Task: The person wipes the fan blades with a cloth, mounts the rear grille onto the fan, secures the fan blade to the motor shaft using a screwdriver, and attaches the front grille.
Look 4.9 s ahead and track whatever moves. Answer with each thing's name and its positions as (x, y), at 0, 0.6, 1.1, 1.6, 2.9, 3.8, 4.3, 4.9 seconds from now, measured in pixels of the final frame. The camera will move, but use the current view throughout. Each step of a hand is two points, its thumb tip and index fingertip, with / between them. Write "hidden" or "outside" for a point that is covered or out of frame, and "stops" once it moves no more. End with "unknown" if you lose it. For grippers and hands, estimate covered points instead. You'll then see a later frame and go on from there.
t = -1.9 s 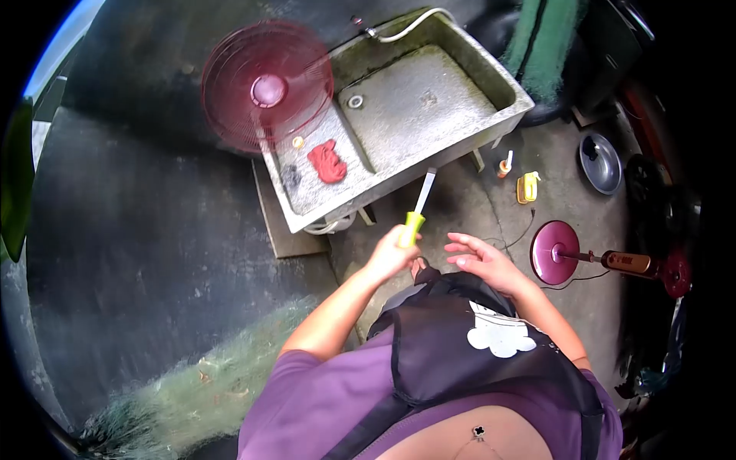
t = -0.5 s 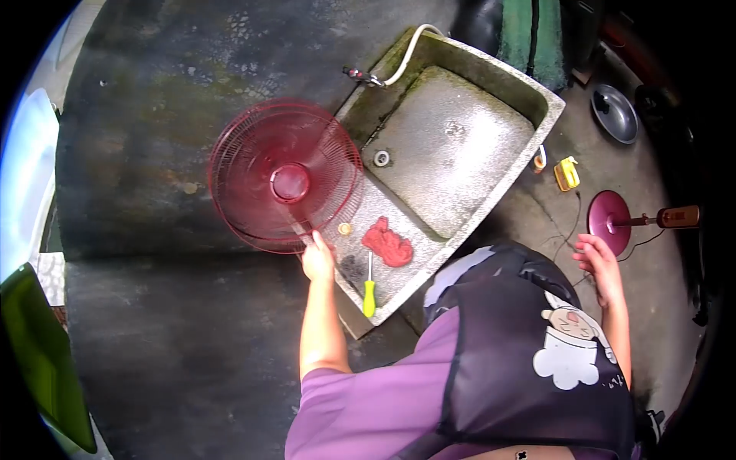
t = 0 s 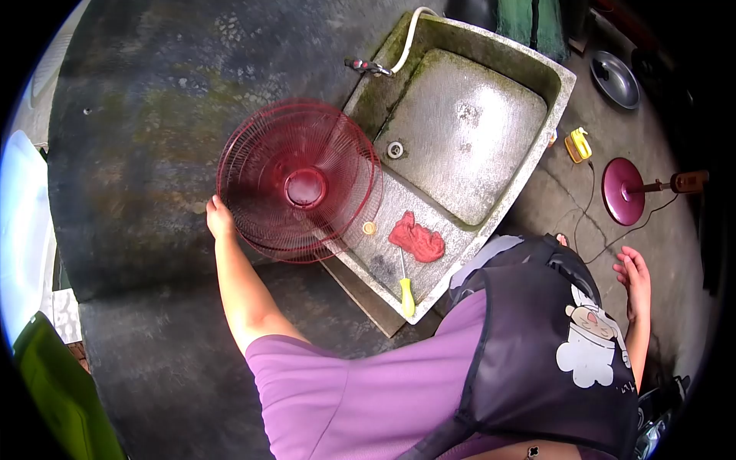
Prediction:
red front fan grille with solid center cap: (301, 183) (294, 189) (278, 207) (288, 191) (317, 214) (495, 163) (501, 161) (504, 156)
left hand: (218, 197)/(214, 204) (226, 203)/(217, 201) (232, 225)/(229, 217) (226, 215)/(216, 216) (252, 238)/(244, 234) (532, 215)/(533, 211) (552, 208)/(554, 197) (402, 174)/(406, 167)
right hand: (629, 256)/(623, 249) (597, 229)/(594, 220) (537, 210)/(533, 195) (517, 209)/(512, 192) (544, 198)/(540, 186) (613, 262)/(613, 248) (603, 252)/(603, 238) (611, 255)/(612, 243)

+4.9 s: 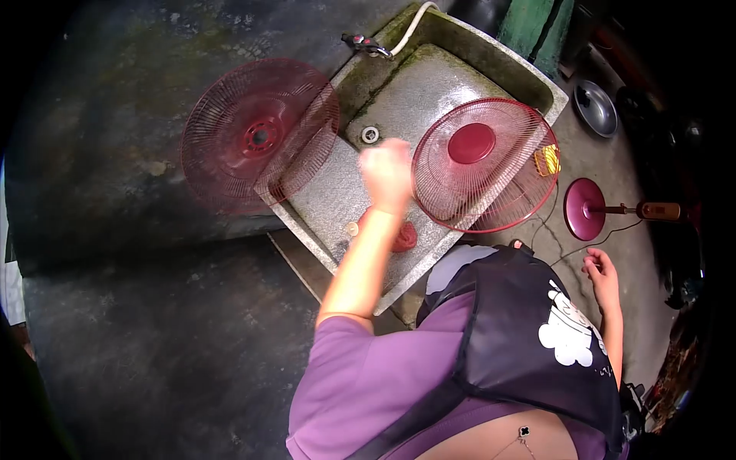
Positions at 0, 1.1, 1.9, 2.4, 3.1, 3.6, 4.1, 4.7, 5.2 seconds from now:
red rear fan grille with perforated hub: (260, 137) (622, 200) (656, 379) (665, 389) (670, 273) (682, 266) (701, 270) hidden hidden
left hand: (399, 154)/(404, 147) (631, 202)/(644, 201) (645, 302)/(653, 295) (650, 371)/(661, 358) (667, 284)/(660, 275) (685, 283)/(676, 276) (701, 285)/(697, 287) unknown
right hand: (588, 261)/(588, 251) (607, 282)/(613, 269) (654, 398)/(654, 397) unknown

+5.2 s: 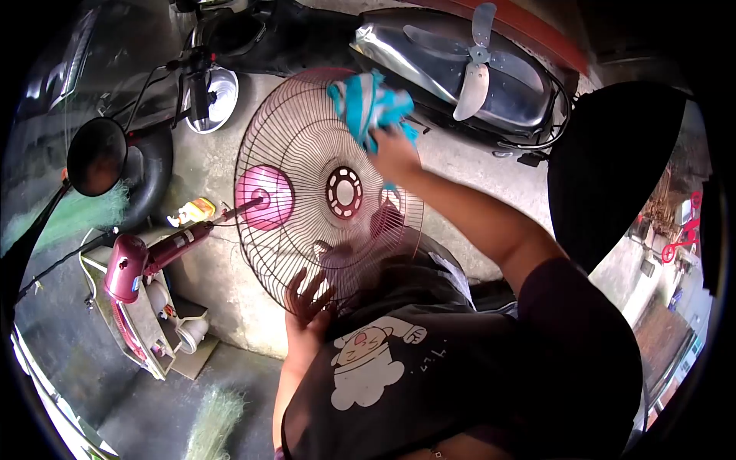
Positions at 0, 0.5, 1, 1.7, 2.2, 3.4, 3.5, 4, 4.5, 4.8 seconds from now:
red rear fan grille with perforated hub: (343, 192) (323, 189) (322, 197) (278, 222) (258, 281) (143, 347) (134, 344) (115, 311) (131, 299) (131, 306)
teal and gray striped cloth: (368, 107) (378, 113) (305, 91) (263, 288) (320, 241) (206, 373) (193, 372) (178, 357) (195, 359) (207, 369)
left hand: (326, 317)/(302, 274) (321, 323)/(291, 281) (325, 327)/(295, 287) (320, 342)/(296, 314) (300, 371)/(269, 345) (155, 368)/(145, 349) (146, 364)/(137, 345) (120, 326)/(114, 307) (147, 320)/(143, 298) (148, 323)/(142, 299)
right hand: (369, 153)/(370, 133) (354, 154)/(364, 126) (300, 122)/(304, 107) (278, 328)/(260, 319) (352, 310)/(349, 286) (179, 391)/(178, 344) (163, 385)/(167, 348) (162, 364)/(171, 358) (178, 362)/(190, 358) (185, 372)/(196, 365)

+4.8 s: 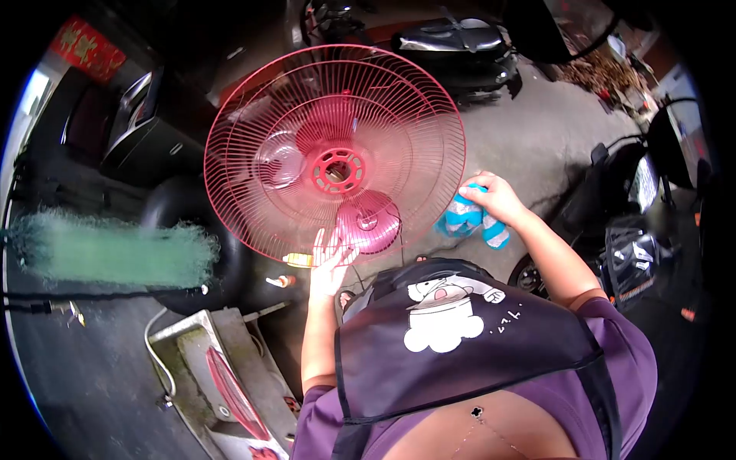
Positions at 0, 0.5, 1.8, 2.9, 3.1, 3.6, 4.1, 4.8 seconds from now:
red rear fan grille with perforated hub: (337, 171) (337, 154) (327, 162) (322, 145) stops
teal and gray striped cloth: (471, 216) (446, 196) (423, 178) (406, 149) (404, 150) (408, 163) (408, 154) (411, 168)
left hand: (337, 256)/(320, 228) (340, 246)/(326, 220) (285, 235)/(281, 227) (296, 214)/(291, 211) (297, 211)/(293, 209) (295, 211)/(291, 207) (294, 214)/(289, 211) (280, 219)/(277, 217)
right hand: (461, 193)/(464, 190) (450, 172)/(452, 174) (447, 155)/(460, 159) (422, 119)/(435, 121) (423, 116)/(436, 119) (424, 121)/(437, 125) (425, 117)/(437, 120) (429, 117)/(444, 124)

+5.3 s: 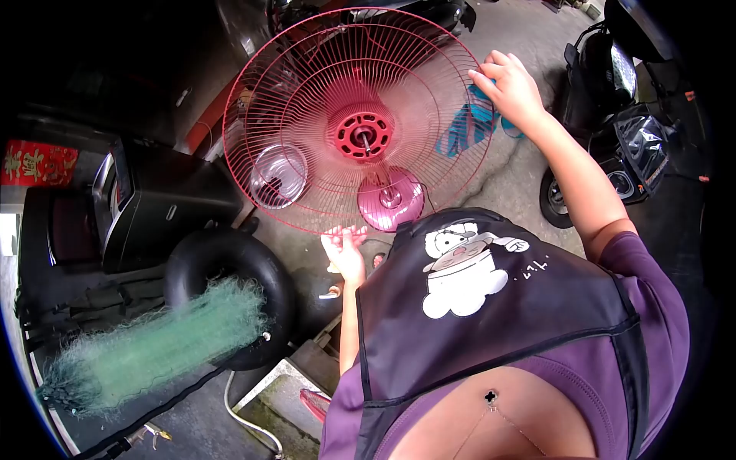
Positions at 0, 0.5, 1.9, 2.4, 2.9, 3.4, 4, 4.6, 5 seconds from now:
left hand: (347, 228)/(340, 228) (341, 230)/(333, 228) (336, 227)/(328, 225) (338, 226)/(332, 224) (337, 227)/(329, 224) (341, 214)/(332, 212) (336, 220)/(327, 215) stops

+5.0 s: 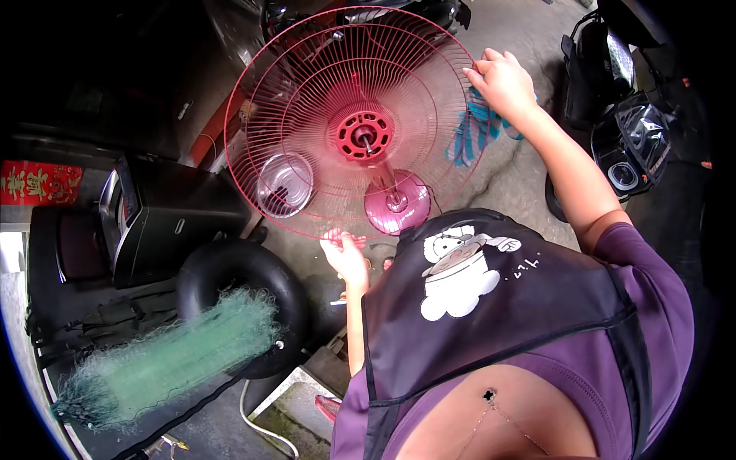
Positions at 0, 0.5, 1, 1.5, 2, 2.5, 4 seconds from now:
red rear fan grille with perforated hub: (363, 136) (365, 143) (366, 134) (367, 128) (359, 125) (369, 120) (371, 130)
teal and gray striped cloth: (477, 127) (476, 125) (474, 125) (490, 136) (484, 128) (475, 102) (499, 180)
left hand: (344, 232)/(335, 228) (330, 227)/(286, 243) (376, 142)/(345, 119) (370, 137)/(350, 115) (368, 135)/(342, 109) (371, 137)/(356, 108) (380, 136)/(360, 121)
right hand: (469, 72)/(482, 75) (468, 75)/(481, 78) (467, 74)/(483, 75) (476, 103)/(487, 99) (463, 88)/(475, 92) (458, 72)/(471, 70) (483, 159)/(478, 143)

